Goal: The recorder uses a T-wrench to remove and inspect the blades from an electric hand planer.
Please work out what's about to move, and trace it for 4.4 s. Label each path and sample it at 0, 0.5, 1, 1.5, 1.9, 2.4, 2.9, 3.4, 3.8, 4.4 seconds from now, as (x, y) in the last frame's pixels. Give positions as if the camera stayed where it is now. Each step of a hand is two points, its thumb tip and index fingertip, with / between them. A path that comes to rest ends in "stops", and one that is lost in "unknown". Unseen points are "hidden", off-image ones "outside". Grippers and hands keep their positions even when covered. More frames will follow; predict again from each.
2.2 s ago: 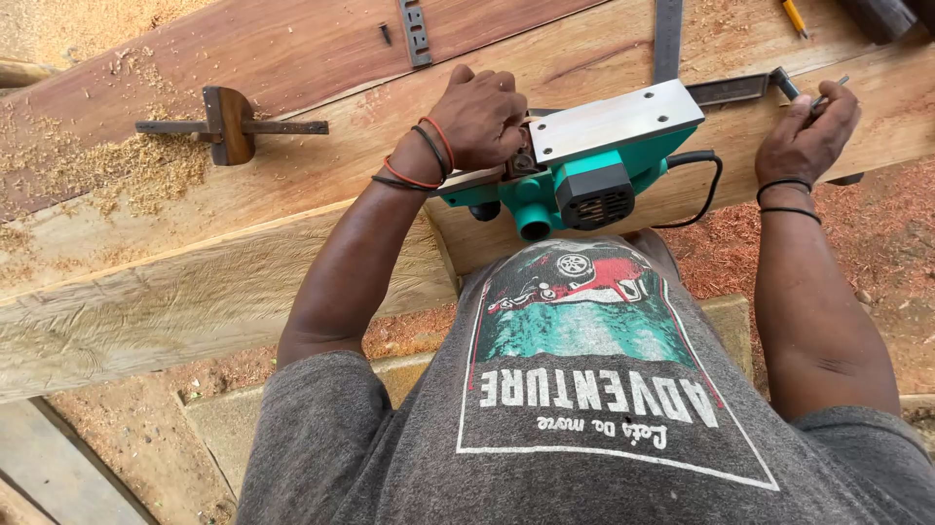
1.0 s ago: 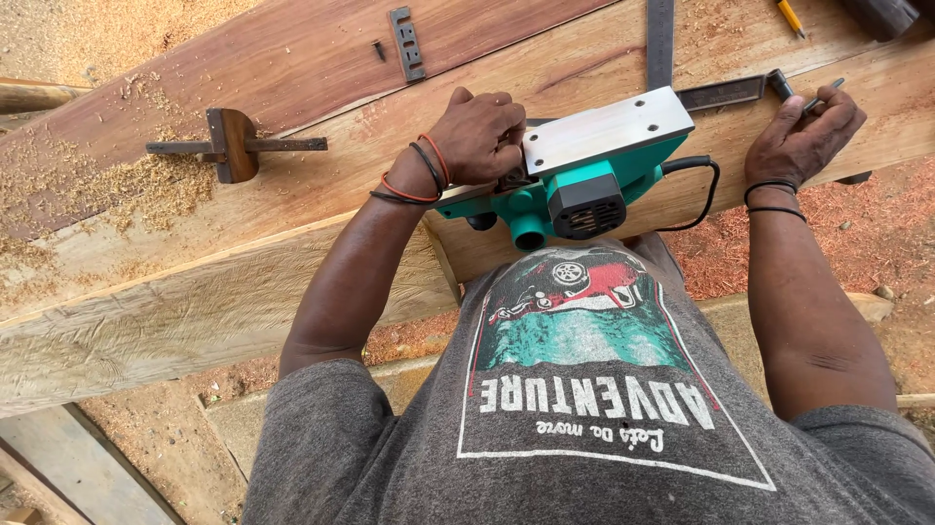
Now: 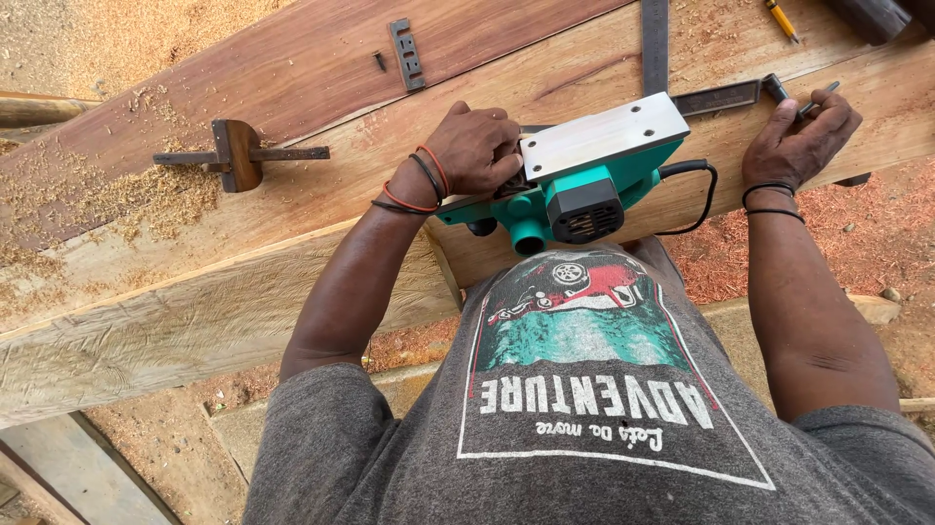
left hand: (512, 161)/(500, 160) (507, 163)/(508, 154) (509, 165)/(508, 157) (508, 162)/(506, 157) (511, 167)/(503, 159) (513, 167)/(512, 155) (509, 163)/(515, 156) (509, 161)/(519, 155) (510, 160)/(518, 154) (523, 158)/(510, 153)
right hand: (793, 112)/(814, 97) (793, 113)/(815, 98) (792, 114)/(814, 98) (791, 114)/(814, 99) (792, 110)/(818, 93) (794, 101)/(824, 94) (801, 96)/(835, 89) stops

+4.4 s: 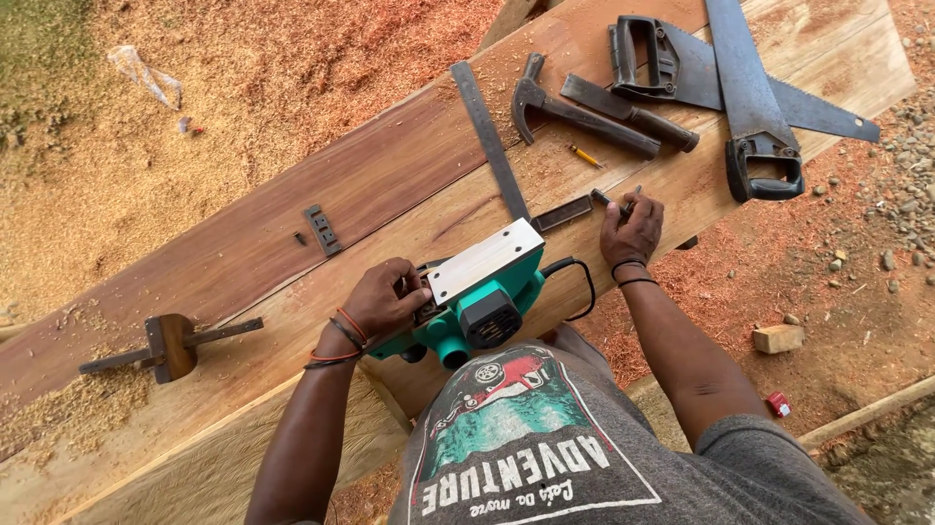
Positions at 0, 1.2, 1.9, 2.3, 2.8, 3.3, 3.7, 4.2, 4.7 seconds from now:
left hand: (426, 293)/(415, 291) (425, 278)/(413, 287) (406, 173)/(394, 174) (398, 239)/(388, 231) (418, 335)/(415, 310) (386, 361)/(362, 327) (371, 373)/(342, 347) (367, 366)/(338, 338) (364, 366)/(336, 338)
right hand: (612, 202)/(630, 195) (612, 205)/(627, 197) (613, 210)/(629, 202) (613, 213)/(625, 203) (613, 212)/(625, 202) (466, 262)/(473, 261) (416, 312)/(425, 303) (410, 304)/(421, 296) (414, 289)/(427, 285)

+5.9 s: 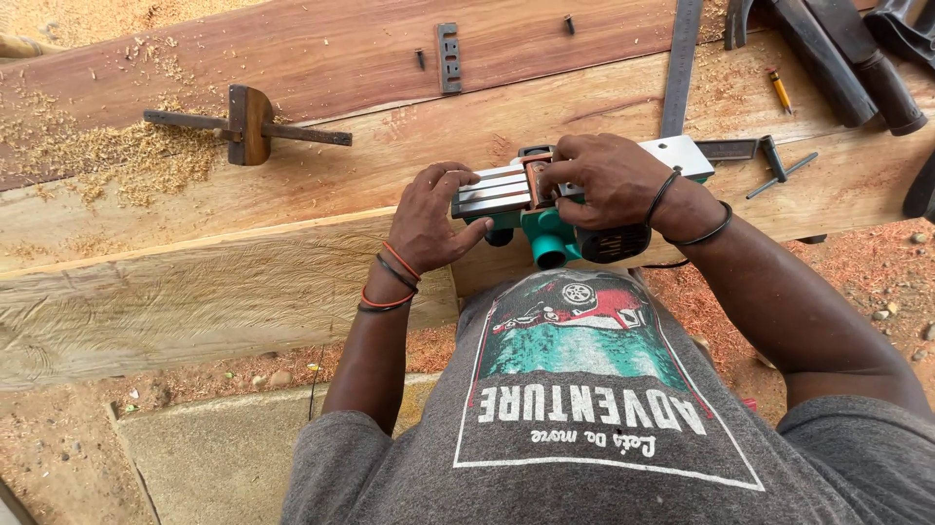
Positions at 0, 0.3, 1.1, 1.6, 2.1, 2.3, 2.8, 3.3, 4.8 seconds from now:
left hand: (486, 224)/(472, 179) (512, 219)/(493, 158) (547, 214)/(530, 164) (548, 211)/(528, 189) (545, 210)/(528, 173) (545, 211)/(540, 146) (550, 208)/(555, 144) (548, 206)/(558, 146) (540, 202)/(550, 150)
right hand: (562, 205)/(551, 197) (567, 208)/(562, 194) (767, 171)/(776, 163) (797, 195)/(837, 193) (795, 187)/(840, 190) stops

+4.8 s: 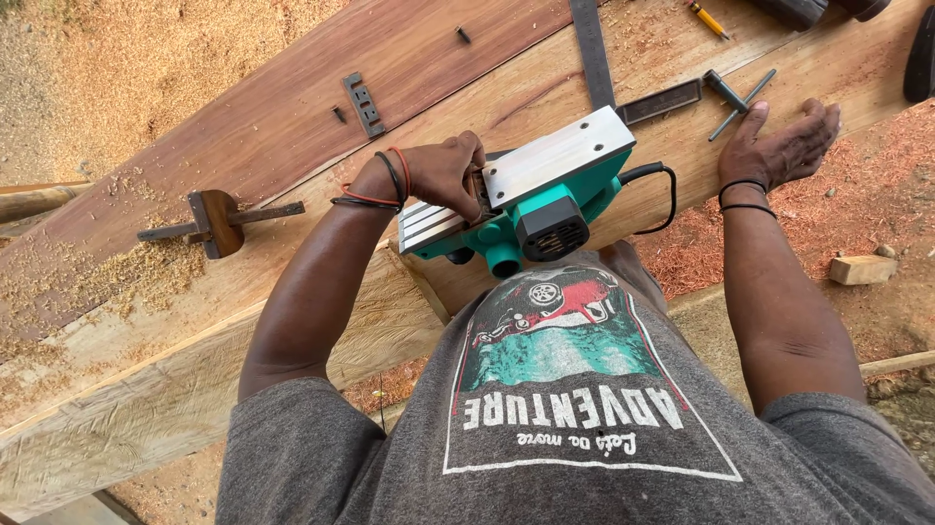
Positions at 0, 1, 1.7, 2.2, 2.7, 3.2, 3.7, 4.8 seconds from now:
slotted metal planer blade: (364, 105) (364, 105) (364, 105) (364, 105) (364, 105) (364, 105) (380, 110) (711, 273)
slotted metal planer blade: (478, 190) (455, 184) (441, 231) (484, 231) (555, 275) (357, 390) (352, 351) (670, 309)
left hand: (472, 220)/(475, 163) (441, 211)/(440, 146) (395, 257)/(453, 196) (382, 299)/(436, 235) (536, 305)/(532, 300) (346, 410)/(344, 403) (320, 365)/(329, 348) (661, 318)/(638, 285)
right hand: (765, 103)/(815, 97) (767, 104)/(818, 98) (515, 216)/(513, 173) (489, 246)/(484, 223) (565, 290)/(559, 272) (377, 140)/(356, 72) (369, 130)/(375, 94) (751, 287)/(740, 279)

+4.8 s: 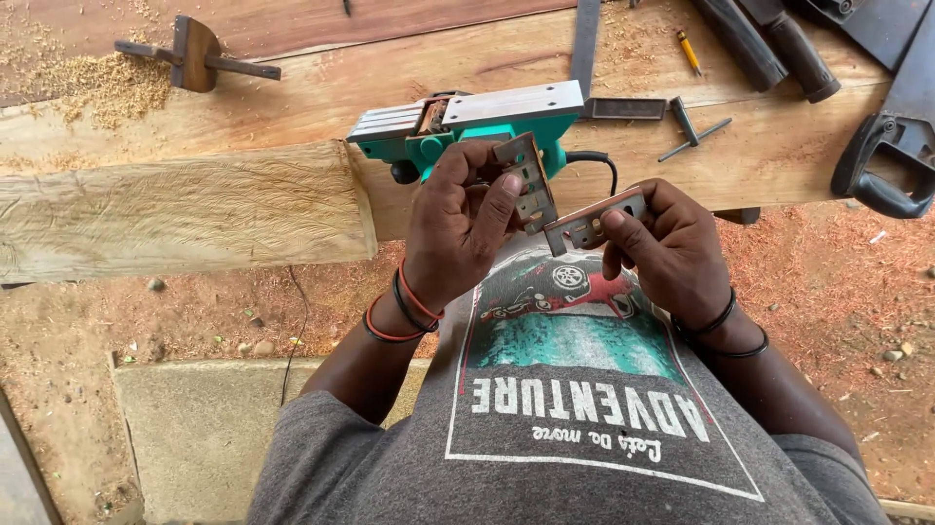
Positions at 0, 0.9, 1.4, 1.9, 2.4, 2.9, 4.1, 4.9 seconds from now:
slotted metal planer blade: (596, 220) (605, 217) (611, 208) (617, 201) (625, 195) (676, 190) (637, 227) (635, 221)
slotted metal planer blade: (527, 182) (543, 201) (553, 211) (564, 221) (569, 228) (561, 200) (569, 200) (571, 199)
left hand: (515, 181)/(510, 156) (531, 198)/(528, 184) (543, 206)/(540, 190) (552, 212)/(550, 199) (560, 220)/(564, 199) (550, 193)/(549, 177) (555, 194)/(550, 173) (558, 195)/(553, 174)
right hand: (612, 216)/(611, 217) (620, 208)/(615, 206) (630, 198)/(625, 196) (640, 190)/(635, 184) (648, 183)/(640, 178) (706, 180)/(702, 179) (657, 220)/(656, 218) (654, 211)/(653, 208)

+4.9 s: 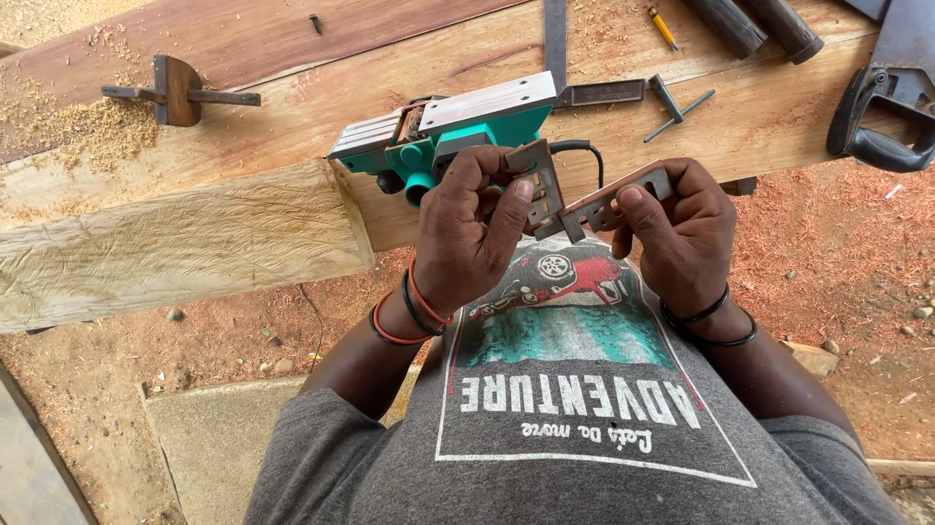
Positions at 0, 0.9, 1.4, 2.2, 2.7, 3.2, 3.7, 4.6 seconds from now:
slotted metal planer blade: (615, 203) (618, 204) (621, 195) (625, 182) (636, 179) (626, 169) (607, 217) (604, 207)
slotted metal planer blade: (539, 188) (540, 187) (549, 208) (550, 226) (540, 216) (550, 233) (497, 180) (516, 190)
left hand: (525, 186)/(519, 165) (525, 180)/(519, 161) (536, 200)/(534, 183) (537, 219)/(535, 200) (529, 211)/(528, 196) (540, 223)/(534, 204) (477, 180)/(470, 160) (497, 189)/(490, 172)
right hand: (628, 190)/(629, 187) (632, 192)/(633, 189) (634, 184)/(636, 181) (644, 167)/(645, 165) (659, 169)/(658, 171) (649, 160)/(651, 154) (625, 209)/(628, 204) (621, 198)/(626, 191)

